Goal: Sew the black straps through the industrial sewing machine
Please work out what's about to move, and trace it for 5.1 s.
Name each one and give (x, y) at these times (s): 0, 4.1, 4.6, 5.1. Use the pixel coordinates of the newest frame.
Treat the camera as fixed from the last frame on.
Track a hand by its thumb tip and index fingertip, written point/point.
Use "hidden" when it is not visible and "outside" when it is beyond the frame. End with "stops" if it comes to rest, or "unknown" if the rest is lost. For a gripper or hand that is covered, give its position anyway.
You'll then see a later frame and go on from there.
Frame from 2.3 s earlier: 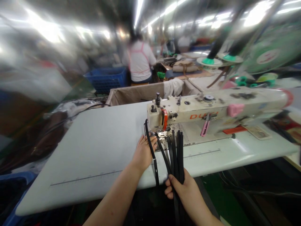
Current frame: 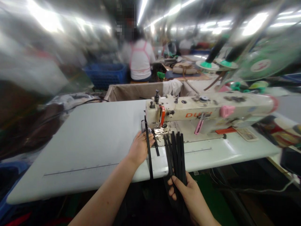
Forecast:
long black strap: (149, 153) (150, 138) (150, 142) (147, 150)

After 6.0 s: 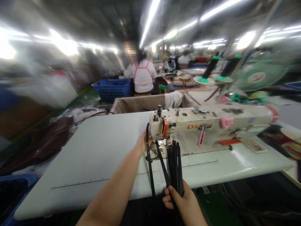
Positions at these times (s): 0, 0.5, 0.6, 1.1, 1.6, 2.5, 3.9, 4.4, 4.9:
bundle of black straps: (175, 173) (174, 171) (174, 171) (176, 172) (181, 172) (184, 177) (176, 174) stops
long black strap: hidden hidden hidden (148, 165) (155, 166) (154, 168) hidden hidden (152, 162)
right hand: (166, 181)/(171, 182) (164, 177)/(171, 180) (165, 177)/(170, 179) (167, 177)/(170, 180) (177, 178)/(177, 187) (176, 185)/(177, 186) (168, 185)/(170, 185) (166, 182)/(171, 186) (168, 182)/(170, 185)

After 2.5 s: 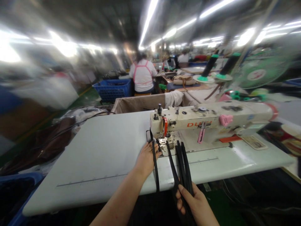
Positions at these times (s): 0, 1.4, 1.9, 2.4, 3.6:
bundle of black straps: (185, 173) (177, 171) (176, 169) (177, 169) (185, 172)
long black strap: (156, 166) hidden hidden (154, 160) (155, 160)
right hand: (177, 181)/(178, 183) (169, 181)/(172, 182) (168, 178)/(172, 183) (169, 178)/(172, 182) (179, 183)/(181, 186)

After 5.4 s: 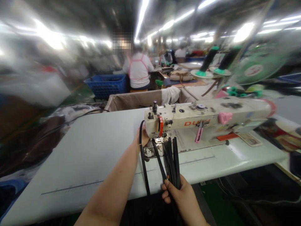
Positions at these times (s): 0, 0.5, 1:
bundle of black straps: (173, 169) (176, 167) (194, 156)
right hand: (162, 176)/(168, 177) (171, 180)/(172, 182) (190, 164)/(189, 168)

